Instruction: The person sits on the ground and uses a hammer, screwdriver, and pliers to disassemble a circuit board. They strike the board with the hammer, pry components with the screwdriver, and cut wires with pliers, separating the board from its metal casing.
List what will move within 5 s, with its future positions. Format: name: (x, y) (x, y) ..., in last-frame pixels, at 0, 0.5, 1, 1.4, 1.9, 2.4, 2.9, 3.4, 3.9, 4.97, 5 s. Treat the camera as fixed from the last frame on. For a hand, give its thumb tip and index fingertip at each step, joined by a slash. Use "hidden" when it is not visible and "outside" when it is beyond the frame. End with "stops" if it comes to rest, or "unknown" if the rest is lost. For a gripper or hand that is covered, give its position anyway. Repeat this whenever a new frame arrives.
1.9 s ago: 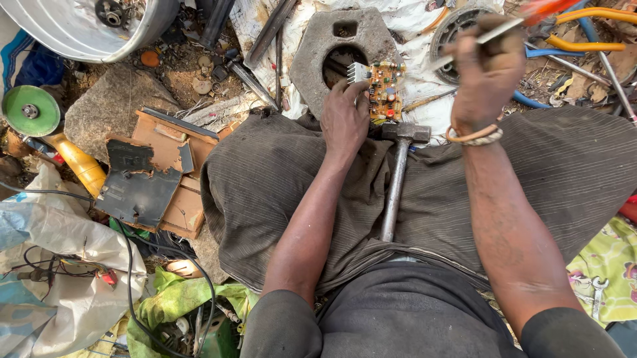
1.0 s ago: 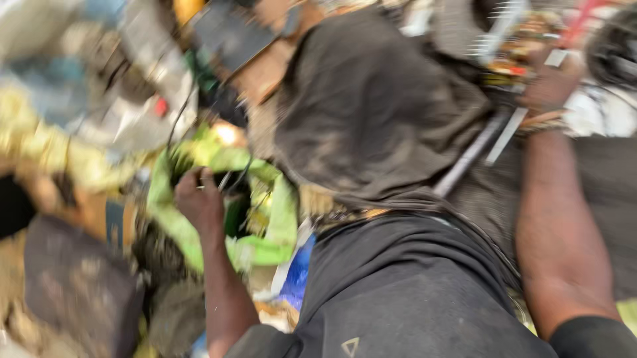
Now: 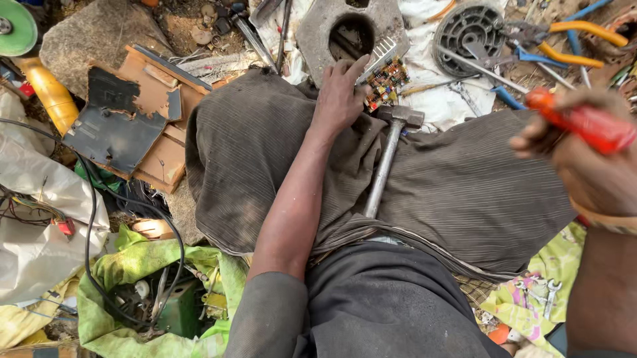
brown circuit board: (387, 84) (391, 74) (391, 76) (392, 77) (393, 75) (394, 79) (394, 79) (393, 77) (393, 76) (388, 52) (387, 51)
finned aluminium heat sink: (377, 58) (377, 56) (377, 58) (376, 61) (376, 59) (379, 62) (378, 63) (378, 60) (378, 61) (361, 56) (361, 56)
long red-handled screwdriver: (532, 96) (438, 164) (434, 150) (435, 153) (436, 152) (440, 156) (440, 155) (439, 154) (447, 147) (449, 17) (447, 14)
left hand: (367, 87)/(365, 54) (374, 87)/(369, 58) (369, 90)/(371, 62) (376, 93)/(371, 64) (376, 92)/(371, 64) (377, 94)/(372, 65) (378, 94)/(371, 65) (377, 94)/(373, 66) (377, 95)/(372, 68) (383, 82)/(366, 69) (383, 81)/(366, 69)
right hand: (561, 120)/(545, 115) (453, 197)/(463, 174) (448, 186)/(456, 161) (449, 186)/(458, 162) (452, 186)/(459, 162) (453, 189)/(462, 164) (452, 189)/(462, 164) (454, 188)/(463, 163) (475, 171)/(462, 163) (444, 8)/(459, 5) (442, 8)/(457, 4)

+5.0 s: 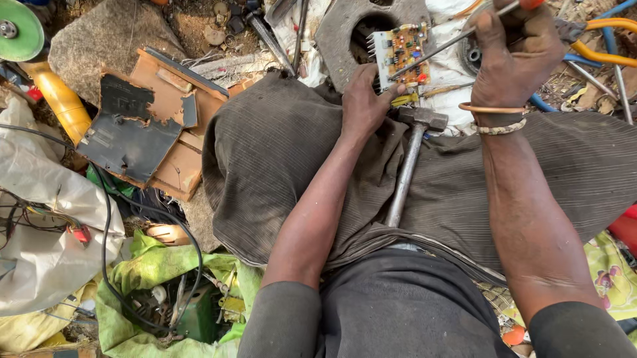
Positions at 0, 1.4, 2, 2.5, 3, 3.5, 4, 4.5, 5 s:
brown circuit board: (409, 55) (406, 57) (403, 52) (401, 57) (401, 51) (401, 56) (400, 50) (415, 70) (407, 80)
finned aluminium heat sink: (380, 59) (377, 61) (373, 59) (373, 66) (368, 55) (370, 60) (372, 56) (397, 74) (374, 84)
long red-handled screwdriver: (484, 23) (483, 27) (473, 25) (485, 23) (468, 18) (463, 24) (475, 85) (484, 94) (484, 94)
left hand: (403, 87)/(385, 72) (403, 87)/(385, 74) (405, 84)/(381, 73) (404, 82)/(368, 62) (388, 82)/(385, 72) (387, 82)/(386, 72) (382, 76)/(379, 74) (385, 84)/(377, 82) (187, 196)/(180, 203)
right hand: (480, 17)/(496, 11) (454, 22)/(467, 17) (449, 38)/(462, 19) (446, 32)/(460, 14) (444, 27)/(459, 15) (437, 21)/(450, 12) (470, 80)/(499, 74) (415, 81)/(411, 70) (424, 84)/(417, 83)

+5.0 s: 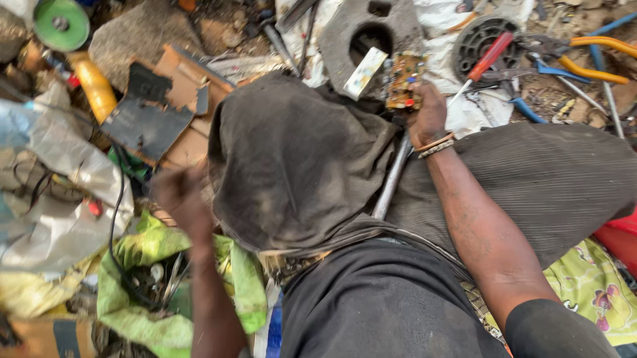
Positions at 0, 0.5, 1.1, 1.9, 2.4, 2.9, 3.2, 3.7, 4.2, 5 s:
brown circuit board: (404, 82) (418, 82) (454, 176) hidden hidden hidden hidden hidden hidden hidden
finned aluminium heat sink: (364, 73) (364, 73) (407, 63) (439, 116) (428, 118) (437, 112) (425, 132) (412, 111) (415, 113) (411, 100)
flat steel chisel: (297, 12) (297, 12) (297, 12) (297, 12) (297, 12) (297, 12) (297, 12) (297, 12) outside (413, 5)
left hand: (194, 165)/(187, 171) (146, 272)/(136, 280) (402, 69)/(399, 48) (426, 97)/(432, 81) (416, 94)/(426, 89) (412, 74)/(412, 94) (418, 92)/(405, 101) (413, 67)/(404, 69) (331, 7)/outside (419, 38)/(426, 21)
right hand: (419, 85)/(414, 85) (433, 92)/(429, 74) (465, 177)/(474, 153) (432, 128)/(449, 94) (429, 116)/(435, 91) (452, 98)/(443, 81) (422, 110)/(443, 97) (420, 82)/(432, 84) (428, 77)/(439, 84) (431, 74)/(433, 83)

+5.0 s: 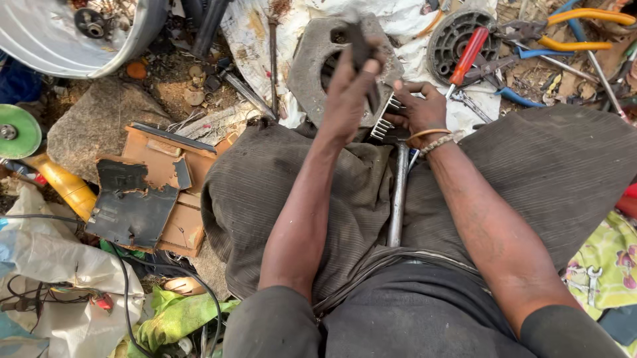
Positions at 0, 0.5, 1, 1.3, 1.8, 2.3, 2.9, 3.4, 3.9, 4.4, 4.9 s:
finned aluminium heat sink: (386, 116) (386, 117) (388, 127) (388, 127) (388, 127) (388, 127) (388, 127) (388, 127) (388, 127) (391, 134) (377, 120)
long red-handled screwdriver: (450, 92) (450, 92) (450, 92) (442, 105) (471, 59) stops
metal-handled hammer: (399, 186) (399, 186) (399, 186) (399, 186) (399, 186) (437, 206) (482, 174) (496, 146) (410, 195) stops
flat steel chisel: (362, 58) (376, 69) (393, 76) (394, 77) (402, 83) (409, 87) (408, 84) (408, 84) (395, 66) (271, 45) (288, 49)
left hand: (377, 68)/(379, 46) (393, 69)/(394, 62) (401, 92)/(398, 59) (403, 98)/(400, 59) (406, 105)/(403, 64) (414, 117)/(416, 75) (414, 120)/(421, 78) (413, 114)/(413, 71) (402, 93)/(405, 59) (296, 66)/(274, 38) (379, 101)/(391, 111)
right hand: (399, 87)/(402, 94) (404, 92)/(400, 93) (424, 97)/(427, 95) (417, 133)/(442, 119) (432, 163)/(443, 166) (424, 182)/(422, 182) (469, 183)/(494, 145) (481, 159)/(491, 132) (407, 135)/(427, 109) (385, 119)/(397, 105) (402, 117)/(403, 96)

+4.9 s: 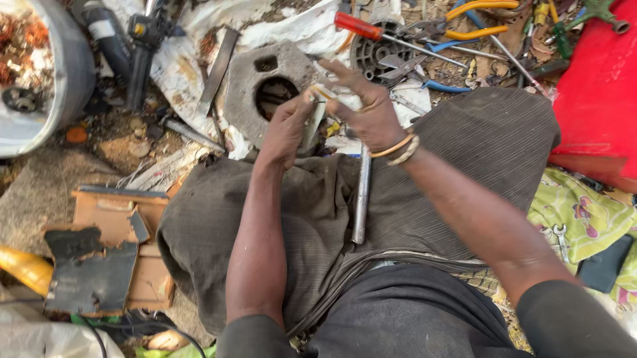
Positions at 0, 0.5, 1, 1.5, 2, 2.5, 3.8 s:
finned aluminium heat sink: (315, 117) (287, 76) (275, 73) (276, 80) (277, 80) (275, 81) (294, 90)
yellow-handled pliers: (460, 23) (463, 31) (370, 147) (336, 158) (338, 156) (335, 156) (341, 146)
left hand: (308, 99)/(323, 106) (292, 87)/(276, 75) (289, 84)/(262, 56) (278, 87)/(236, 56) (285, 95)/(252, 59) (290, 93)/(261, 58) (297, 105)/(284, 70)
right hand: (331, 109)/(326, 89) (447, 41)/(450, 35) (381, 145)/(376, 136) (338, 152)/(325, 132) (341, 156)/(328, 137) (338, 158)/(327, 138) (351, 147)/(343, 148)

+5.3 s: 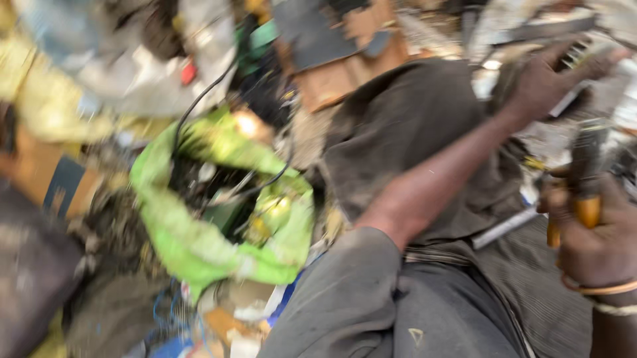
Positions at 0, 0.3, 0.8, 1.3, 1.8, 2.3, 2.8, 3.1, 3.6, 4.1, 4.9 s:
finned aluminium heat sink: (577, 62) (543, 54) (590, 114) (578, 167) (577, 164) (481, 91) (484, 118) (488, 112) (564, 178) outside hidden
yellow-handled pliers: (585, 189) (402, 190) outside (601, 149) stops
left hand: (596, 73)/(573, 40) (566, 56)/(560, 39) (615, 123)/(624, 94) (608, 157)/(605, 138) (597, 131)/(624, 148) (484, 79)/(481, 55) (479, 119)/(490, 102) (477, 103)/(495, 88) (536, 193)/(566, 154) (471, 272)/(492, 243) (468, 230)/(466, 220)
right hand: (548, 195)/(546, 179) (399, 202)/(372, 164) outside (624, 168)/(625, 148) outside/(634, 162) outside (539, 169)/(541, 170) (551, 143)/(556, 134) (609, 203)/(635, 166) outside outside

